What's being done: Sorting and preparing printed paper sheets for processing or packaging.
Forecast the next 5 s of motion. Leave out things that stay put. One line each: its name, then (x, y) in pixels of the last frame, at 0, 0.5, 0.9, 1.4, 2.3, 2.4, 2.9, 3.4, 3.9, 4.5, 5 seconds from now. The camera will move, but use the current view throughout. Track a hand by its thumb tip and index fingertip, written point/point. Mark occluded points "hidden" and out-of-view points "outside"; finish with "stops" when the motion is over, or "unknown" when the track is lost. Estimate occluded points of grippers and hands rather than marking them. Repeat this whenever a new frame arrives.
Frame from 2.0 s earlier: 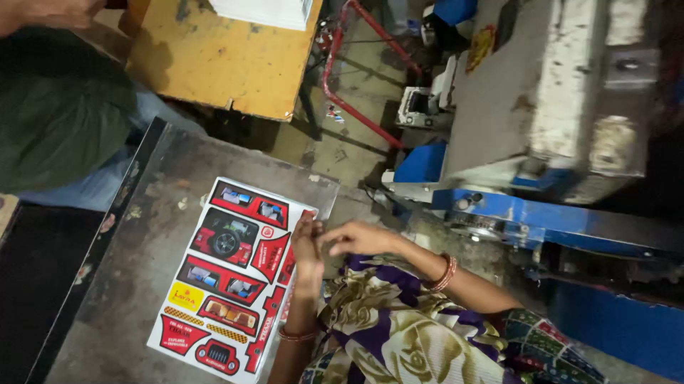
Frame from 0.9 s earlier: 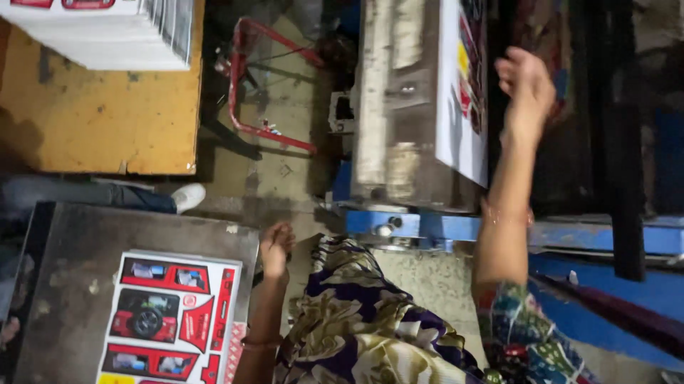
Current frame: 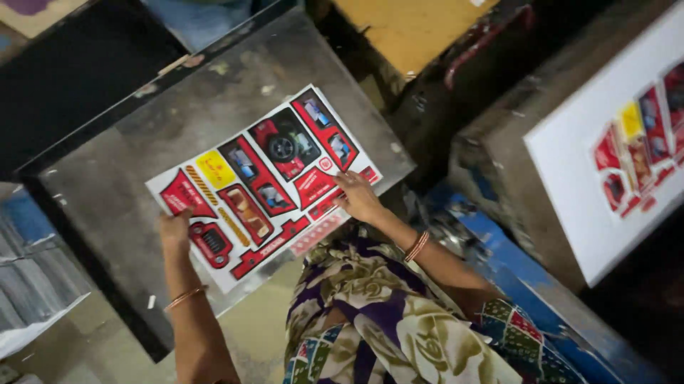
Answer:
red car sticker sheet: (267, 183) (276, 189) (291, 187) (334, 161) (334, 161) hidden hidden hidden hidden hidden hidden
red car sticker sheet: (644, 139) hidden hidden hidden (308, 159) (259, 189) (266, 201) (287, 193) (308, 177) (308, 177) hidden
red car sticker sheet: hidden hidden hidden hidden (672, 136) (672, 136) hidden hidden hidden (523, 99) (278, 214)
left hand: (194, 205)/(189, 200) (195, 192)/(193, 181) (223, 169)/(209, 165) (440, 175)/(449, 159) (229, 200)/(219, 198) (196, 228)/(191, 220) (192, 205)/(185, 195) (226, 176)/(217, 172) (434, 175)/(440, 161) (399, 184)/(387, 150) (205, 234)/(197, 229)
right hand: (337, 201)/(334, 177) (375, 198)/(383, 164) (391, 202)/(400, 171) outside/(675, 256) (364, 200)/(364, 182) (345, 212)/(344, 188) (378, 212)/(374, 167) (395, 209)/(401, 188) outside (401, 182)/(426, 147) (351, 232)/(349, 207)

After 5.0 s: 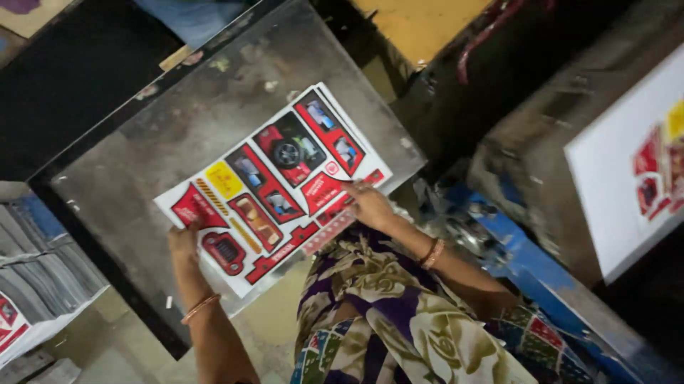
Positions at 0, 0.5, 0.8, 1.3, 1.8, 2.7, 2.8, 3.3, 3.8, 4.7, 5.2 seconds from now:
red car sticker sheet: (273, 189) (277, 192) (313, 181) (405, 168) (405, 168) hidden hidden hidden hidden hidden hidden
red car sticker sheet: (660, 165) hidden hidden hidden outside (281, 193) (285, 191) (300, 186) (325, 170) (325, 170) hidden
red car sticker sheet: hidden hidden hidden hidden hidden hidden hidden hidden hidden (339, 139) (291, 204)
left hand: (201, 218)/(193, 213) (193, 199)/(193, 189) (233, 167)/(221, 159) (432, 153)/(435, 137) (465, 165)/(465, 153) (190, 209)/(161, 200) (197, 201)/(182, 188) (233, 172)/(216, 166) (436, 160)/(440, 147) (244, 181)/(232, 178) (202, 219)/(184, 206)
right hand: (346, 207)/(343, 183) (382, 189)/(387, 156) (399, 194)/(412, 170) (665, 229)/(651, 227) (574, 139)/(621, 134) (383, 204)/(390, 154) (392, 199)/(396, 155) (399, 195)/(410, 168) outside (383, 194)/(382, 177) (397, 209)/(405, 161)

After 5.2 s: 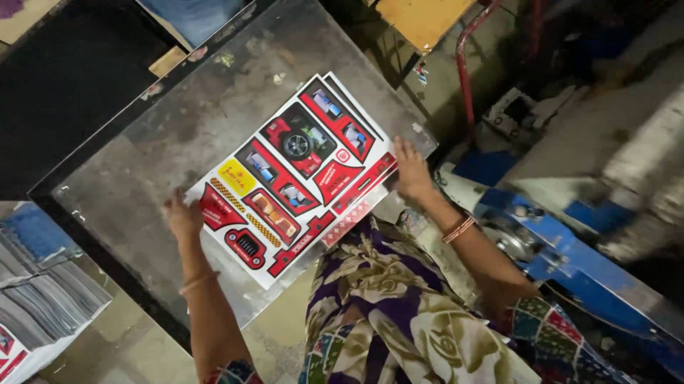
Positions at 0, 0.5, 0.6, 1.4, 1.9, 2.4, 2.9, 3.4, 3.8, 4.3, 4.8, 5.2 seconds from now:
red car sticker sheet: (286, 179) (298, 175) (303, 170) (321, 155) (321, 155) hidden hidden hidden hidden hidden hidden hidden
red car sticker sheet: hidden hidden hidden outside (380, 105) (278, 191) (300, 183) (311, 168) (311, 168) (311, 168) hidden hidden
red car sticker sheet: hidden hidden hidden hidden outside outside outside outside outside (440, 71) (298, 178) (297, 172)
left hand: (197, 199)/(177, 186) (207, 179)/(193, 172) (238, 161)/(220, 154) (450, 147)/(449, 133) (287, 142)/(274, 150) (180, 214)/(152, 208) (200, 183)/(196, 174) (427, 155)/(428, 139) (451, 154)/(453, 141) (316, 160)/(320, 141) (194, 203)/(164, 196) (193, 183)/(192, 172)
right hand: (391, 184)/(398, 136) (390, 177)/(397, 145) (405, 180)/(411, 153) outside (402, 166)/(402, 145) (379, 196)/(383, 151) (392, 190)/(400, 159) (593, 206)/(587, 206) outside (419, 171)/(421, 151) (370, 189)/(376, 141) (396, 169)/(400, 137)

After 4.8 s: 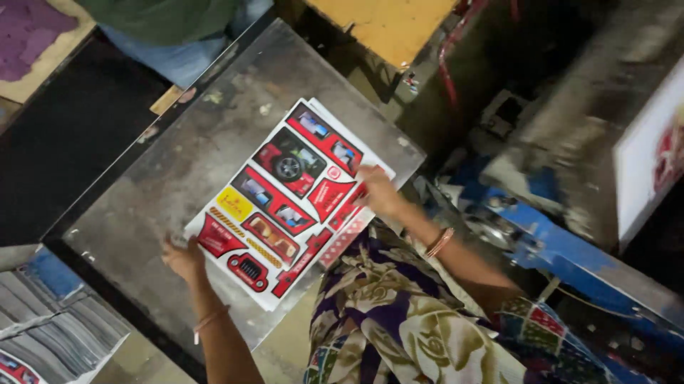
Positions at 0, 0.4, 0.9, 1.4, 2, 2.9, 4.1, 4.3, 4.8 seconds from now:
red car sticker sheet: (283, 203) (284, 198) (291, 191) (291, 191) (291, 191) hidden hidden hidden hidden
red car sticker sheet: (665, 149) hidden hidden hidden (346, 105) (275, 204) (281, 191) (281, 191) hidden
red car sticker sheet: hidden hidden hidden hidden (629, 68) hidden outside (510, 72) (273, 219)
left hand: (194, 237)/(166, 232) (192, 217)/(191, 208) (345, 166)/(336, 155) (425, 162)/(430, 147) (273, 174)/(271, 173) (186, 218)/(188, 211) (444, 164)/(444, 149) (396, 154)/(385, 145) (198, 250)/(192, 245)
right hand: (356, 206)/(355, 161) (381, 184)/(381, 154) (455, 200)/(453, 195) outside (375, 185)/(375, 171) (370, 200)/(373, 162) (556, 138)/(585, 121) (425, 168)/(439, 143) (346, 210)/(345, 186)

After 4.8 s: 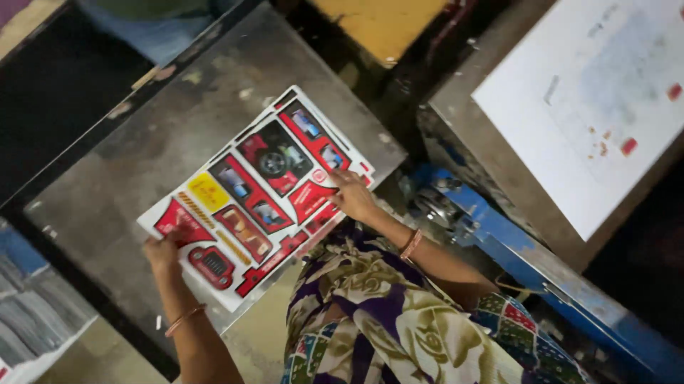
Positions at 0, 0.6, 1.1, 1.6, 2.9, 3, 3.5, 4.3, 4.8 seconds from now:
red car sticker sheet: (254, 199) (252, 194) (256, 193) (258, 193) (275, 192) (277, 190) (274, 194) stops
left hand: (178, 227)/(172, 222) (179, 201)/(170, 189) (189, 196)/(171, 191) (190, 194)/(181, 190) (189, 193)/(181, 187) (190, 193)/(180, 188) (193, 199)/(177, 188) (197, 203)/(180, 189) (198, 202)/(182, 191)
right hand: (331, 197)/(331, 172) (363, 188)/(368, 150) (365, 188)/(369, 154) (368, 188)/(371, 161) (372, 189)/(377, 163) stops

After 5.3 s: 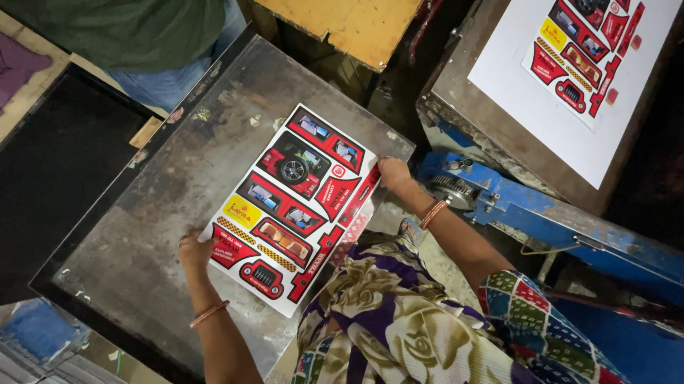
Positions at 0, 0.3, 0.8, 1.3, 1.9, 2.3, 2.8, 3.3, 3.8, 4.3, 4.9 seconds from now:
right hand: (384, 184)/(383, 163) (383, 184)/(383, 166) (370, 187)/(379, 165) stops

